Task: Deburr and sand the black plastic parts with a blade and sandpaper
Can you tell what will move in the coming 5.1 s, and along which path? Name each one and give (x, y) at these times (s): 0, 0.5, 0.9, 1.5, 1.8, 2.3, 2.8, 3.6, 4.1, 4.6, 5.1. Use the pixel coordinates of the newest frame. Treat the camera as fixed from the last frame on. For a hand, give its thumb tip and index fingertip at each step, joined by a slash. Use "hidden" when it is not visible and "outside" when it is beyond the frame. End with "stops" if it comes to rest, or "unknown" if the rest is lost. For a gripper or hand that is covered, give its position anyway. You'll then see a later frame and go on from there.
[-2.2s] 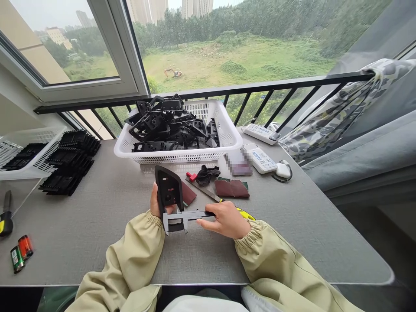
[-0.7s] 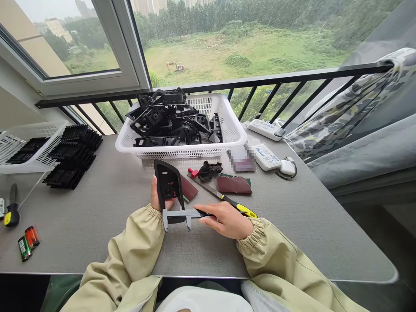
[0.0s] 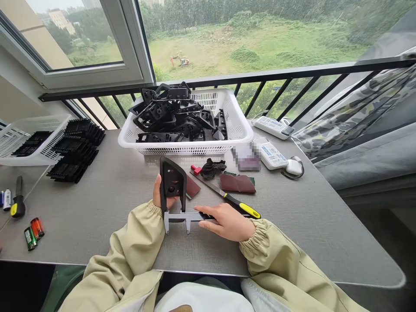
black plastic handle bezel: (173, 186) (173, 188) (173, 187) (176, 192) (177, 194) (176, 194) (176, 195) (176, 194) (176, 186) (164, 181) (164, 180)
black caliper: (189, 218) (190, 217) (190, 217) (202, 190) (204, 188) (204, 190) (204, 191) (204, 190) (209, 188) (204, 187) (205, 187)
left hand: (160, 170)/(177, 172) (159, 171)/(179, 170) (159, 171)/(179, 171) (169, 173)/(185, 175) (171, 172)/(187, 175) (171, 173)/(188, 175) (171, 173)/(188, 174) (172, 173)/(188, 175) (162, 171)/(175, 167) (149, 173)/(157, 169) (152, 174)/(157, 169)
right hand: (199, 222)/(193, 208) (201, 222)/(194, 213) (201, 222)/(195, 212) (208, 201)/(203, 185) (209, 196)/(206, 184) (208, 199)/(206, 186) (208, 200)/(205, 187) (207, 199)/(205, 187) (211, 195)/(209, 185) (209, 196)/(205, 183) (207, 196)/(206, 183)

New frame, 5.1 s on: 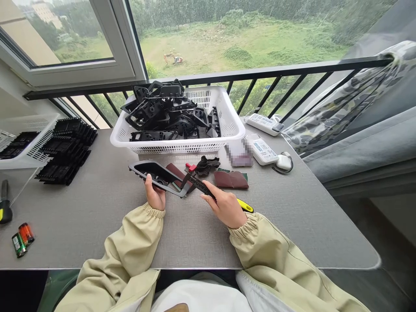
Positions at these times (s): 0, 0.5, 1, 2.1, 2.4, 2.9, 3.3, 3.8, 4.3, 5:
black plastic handle bezel: (159, 179) (159, 178) (160, 175) (183, 194) (174, 188) (176, 190) (176, 190) (175, 181) (165, 175) (164, 179)
black caliper: (200, 185) (200, 182) (208, 178) (206, 183) (204, 183) (202, 188) (202, 188) (206, 182) stops
left hand: (147, 173)/(151, 168) (149, 173)/(150, 170) (157, 174)/(157, 172) (169, 179)/(186, 176) (167, 175)/(178, 174) (169, 174)/(180, 175) (169, 173)/(182, 176) (167, 175)/(177, 170) (175, 182)/(158, 168) (180, 188)/(158, 174)
right hand: (202, 194)/(200, 180) (202, 191)/(202, 179) (208, 186)/(209, 174) (205, 190)/(203, 176) (205, 190)/(203, 179) (202, 195)/(202, 182) (203, 194)/(202, 182) (208, 188)/(207, 181) (205, 188)/(207, 178) (206, 188)/(208, 177)

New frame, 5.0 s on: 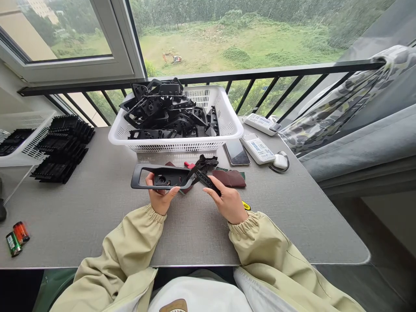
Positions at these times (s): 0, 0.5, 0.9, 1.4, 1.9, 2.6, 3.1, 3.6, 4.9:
black plastic handle bezel: (162, 178) (155, 180) (165, 183) (172, 188) (183, 187) (191, 179) (177, 159) (177, 166) (194, 182)
black caliper: (207, 180) (208, 180) (197, 204) (212, 213) stops
metal file with yellow-black handle: (246, 205) (246, 205) (246, 205) (246, 205) (246, 205) (246, 205) (214, 177) hidden (298, 180)
left hand: (179, 186)/(157, 173) (173, 185)/(148, 173) (179, 196)/(157, 174) (186, 202)/(167, 177) (164, 178)/(173, 173) (186, 160)/(184, 163) (167, 126)/(162, 129) (169, 133)/(169, 121) (204, 161)/(208, 141)
right hand: (205, 186)/(207, 176) (207, 186)/(207, 177) (202, 193)/(195, 190) (204, 193)/(194, 192) (204, 197)/(197, 187) (200, 171)/(196, 163) (192, 176)/(196, 175) unknown

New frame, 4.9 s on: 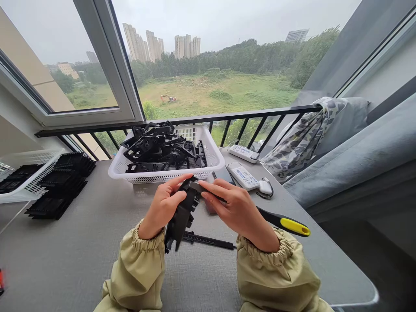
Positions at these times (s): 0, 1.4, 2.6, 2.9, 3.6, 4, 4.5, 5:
black plastic handle bezel: (183, 212) (186, 212) (186, 196) (184, 193) (183, 192) (192, 207) (195, 212) (197, 213)
metal file with yellow-black handle: (254, 209) (216, 190) (228, 197) (240, 213) (241, 212) (231, 199) (215, 196) (215, 199)
left hand: (190, 193)/(193, 175) (189, 184)/(194, 172) (200, 189)/(191, 179) (194, 189)/(191, 178) (194, 188)/(190, 178) (183, 178)/(187, 180) (191, 188)/(184, 184) (190, 188)/(180, 186)
right hand: (204, 191)/(196, 184) (207, 184)/(196, 175) (207, 187)/(198, 177) (203, 192)/(195, 183) (203, 192)/(195, 183) (208, 187)/(199, 178) (199, 190)/(190, 182) (197, 192)/(190, 186)

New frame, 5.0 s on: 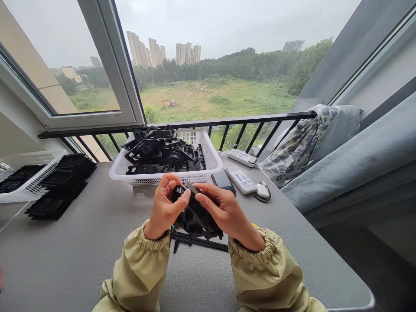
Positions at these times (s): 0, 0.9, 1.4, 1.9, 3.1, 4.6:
black plastic handle bezel: (195, 213) (194, 204) (193, 201) (192, 200) (198, 212) (200, 208)
metal file with yellow-black handle: (213, 200) (220, 207) (223, 208) (224, 206) (215, 203) (212, 188)
left hand: (189, 189)/(179, 187) (184, 183)/(185, 184) (187, 185)/(186, 184) (188, 185)/(186, 185) (182, 185)/(183, 186) (190, 189)/(186, 172)
right hand: (196, 193)/(189, 188) (205, 193)/(195, 194) (205, 194)/(195, 195) (205, 193)/(195, 192) (195, 196)/(185, 190) (204, 182)/(191, 176)

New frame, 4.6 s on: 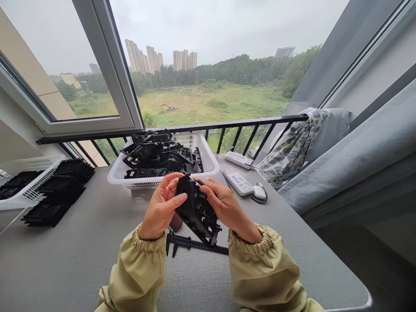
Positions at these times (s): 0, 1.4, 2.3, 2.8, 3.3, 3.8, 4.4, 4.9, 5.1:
black plastic handle bezel: (196, 210) (185, 213) (188, 179) (186, 181) (182, 180) (185, 178) (180, 181) (183, 183) (184, 182)
metal file with yellow-black handle: (209, 190) (248, 208) (220, 203) (218, 199) (233, 214) (243, 220) (234, 214) (220, 214) (217, 212)
left hand: (187, 191)/(183, 175) (190, 191)/(189, 179) (173, 180)/(163, 173) (180, 184)/(168, 181) (188, 195)/(185, 184) (189, 195)/(191, 186) (190, 193)/(176, 181) (172, 182)/(161, 179) (172, 181)/(161, 179)
right hand: (200, 185)/(188, 179) (205, 189)/(203, 186) (199, 193)/(192, 193) (198, 191)/(193, 189) (196, 198)/(192, 195) (199, 198)/(193, 195) (199, 200)/(193, 196) (193, 207)/(186, 203) (190, 205)/(182, 202)

